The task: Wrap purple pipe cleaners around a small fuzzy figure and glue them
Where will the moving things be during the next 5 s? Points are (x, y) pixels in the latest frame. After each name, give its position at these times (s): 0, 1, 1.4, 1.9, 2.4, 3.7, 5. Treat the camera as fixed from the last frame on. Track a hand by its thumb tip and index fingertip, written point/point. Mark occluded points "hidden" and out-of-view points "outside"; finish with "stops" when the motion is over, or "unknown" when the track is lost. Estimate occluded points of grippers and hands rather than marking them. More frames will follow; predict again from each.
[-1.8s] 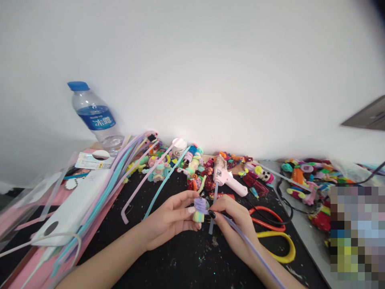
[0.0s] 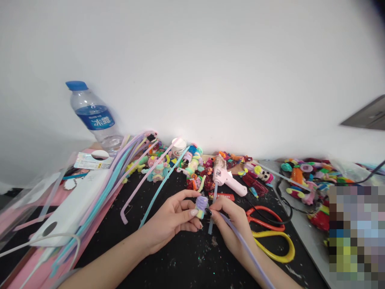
small fuzzy figure with purple pipe cleaner: (202, 206) (199, 207) (199, 209) (198, 207) (189, 194) (188, 191) (187, 190)
pink hot glue gun: (225, 177) (225, 177) (225, 177) (225, 177) (225, 177) (229, 208) (223, 207)
left hand: (200, 211)/(201, 197) (201, 210)/(199, 199) (198, 210)/(202, 203) (196, 208)/(203, 200) (189, 196)/(191, 188) (190, 194)/(186, 182) (187, 194)/(185, 179)
right hand: (211, 208)/(212, 220) (210, 209)/(209, 218) (205, 217)/(205, 227) (203, 221)/(200, 222) (237, 190)/(237, 176) (223, 211)/(220, 203) (220, 212)/(216, 205)

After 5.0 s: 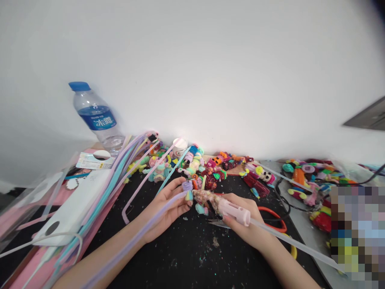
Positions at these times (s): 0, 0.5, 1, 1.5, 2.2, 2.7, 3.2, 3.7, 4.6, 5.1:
small fuzzy figure with purple pipe cleaner: (188, 190) (188, 191) (188, 191) (192, 197) (200, 210) (201, 216) (199, 209) (199, 207) (203, 205) (201, 209)
pink hot glue gun: (225, 208) (224, 207) (233, 181) stops
left hand: (189, 194)/(186, 180) (188, 196)/(186, 180) (186, 193)/(186, 182) (192, 199)/(195, 191) (201, 212)/(203, 200) (201, 218)/(204, 203) (198, 211)/(202, 195) (203, 214)/(201, 197) (201, 211)/(205, 194) (205, 217)/(204, 199)
right hand: (222, 213)/(217, 205) (221, 211)/(217, 204) (238, 190)/(239, 174) (214, 212)/(217, 197) (219, 213)/(219, 222) (217, 212)/(217, 223) (215, 210)/(212, 217) stops

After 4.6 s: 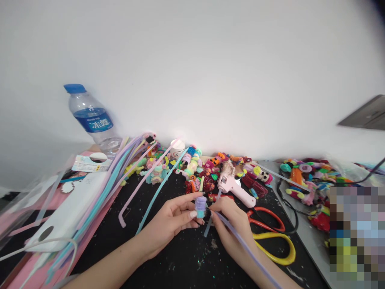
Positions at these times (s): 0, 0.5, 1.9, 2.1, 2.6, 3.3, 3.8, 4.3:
small fuzzy figure with purple pipe cleaner: (201, 206) (198, 210) (199, 209) (199, 209) (199, 210) (197, 210) (190, 199) (188, 195)
left hand: (198, 213)/(203, 195) (202, 218)/(202, 200) (201, 215)/(201, 200) (201, 214)/(201, 201) (201, 215)/(201, 201) (198, 213)/(201, 203) (190, 200)/(192, 192) (189, 197)/(188, 186)
right hand: (212, 211)/(210, 218) (210, 212)/(208, 217) (211, 212)/(206, 212) (211, 212)/(205, 212) (211, 212)/(206, 216) (205, 220)/(201, 226) (230, 198)/(223, 185) (236, 193)/(237, 178)

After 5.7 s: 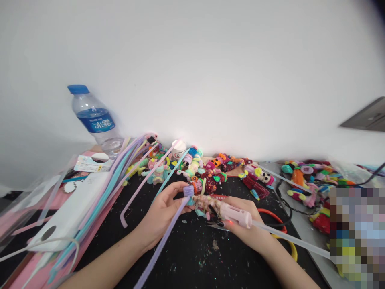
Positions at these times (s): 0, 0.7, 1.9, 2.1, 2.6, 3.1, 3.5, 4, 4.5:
small fuzzy figure with purple pipe cleaner: (189, 193) (188, 193) (189, 195) (189, 195) (189, 194) (191, 200) (196, 206) (196, 207) (199, 213)
pink hot glue gun: (226, 211) (227, 209) (227, 209) (227, 209) (239, 181) stops
left hand: (189, 196)/(189, 186) (189, 196)/(187, 185) (189, 199)/(186, 185) (188, 200)/(186, 186) (188, 197)/(187, 185) (189, 202)/(194, 195) (194, 209)/(200, 201) (196, 208)/(198, 195) (198, 214)/(201, 200)
right hand: (220, 217)/(219, 214) (222, 216)/(221, 213) (223, 215)/(230, 218) (222, 215)/(226, 216) (238, 189)/(240, 177) (239, 196)/(235, 180) (205, 235)/(198, 229) (217, 212)/(215, 218) (212, 213)/(212, 221)

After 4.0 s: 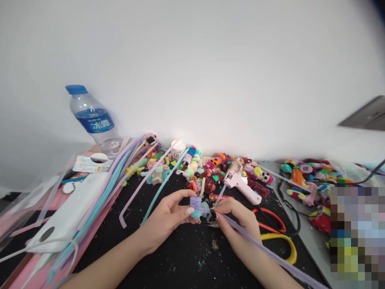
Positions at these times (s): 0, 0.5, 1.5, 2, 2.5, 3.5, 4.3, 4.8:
small fuzzy figure with purple pipe cleaner: (196, 206) (198, 213) (200, 219) (200, 219) (200, 220) (202, 212) stops
left hand: (195, 207)/(197, 195) (197, 213)/(200, 200) (198, 221)/(203, 204) (198, 220)/(203, 205) (198, 222)/(204, 205) (198, 211)/(201, 199) (202, 221)/(208, 203) (200, 217)/(205, 199)
right hand: (217, 212)/(214, 217) (211, 212)/(211, 220) (208, 217)/(210, 226) (207, 217)/(204, 217) (207, 221)/(198, 214) (207, 212)/(200, 209) (206, 215)/(200, 212) (210, 212)/(210, 219)

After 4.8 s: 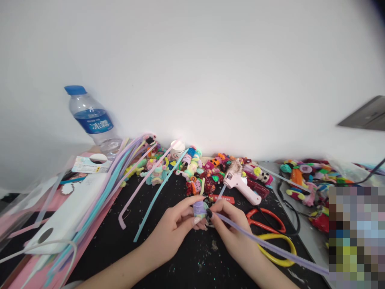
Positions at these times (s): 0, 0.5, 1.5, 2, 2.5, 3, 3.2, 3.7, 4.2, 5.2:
small fuzzy figure with purple pipe cleaner: (199, 212) (199, 212) (199, 212) (197, 209) (198, 210) (191, 202) (190, 201) (190, 198) stops
pink hot glue gun: (237, 180) (237, 180) (237, 180) (237, 180) (237, 180) (237, 180) (237, 180) (239, 179) (247, 188) (229, 209)
left hand: (200, 217)/(205, 200) (201, 216)/(207, 202) (203, 218)/(207, 205) (197, 214)/(203, 199) (198, 215)/(203, 200) (193, 205)/(197, 193) (192, 202)/(195, 192) (191, 203)/(190, 190) (188, 199)/(187, 189) (188, 200)/(187, 189)
right hand: (209, 212)/(209, 220) (207, 213)/(208, 222) (210, 221)/(208, 229) (207, 222)/(203, 226) (208, 220)/(204, 225) (217, 212)/(215, 218) (236, 192)/(235, 184) (244, 190)/(245, 175) (238, 194)/(234, 188) (225, 216)/(232, 220)

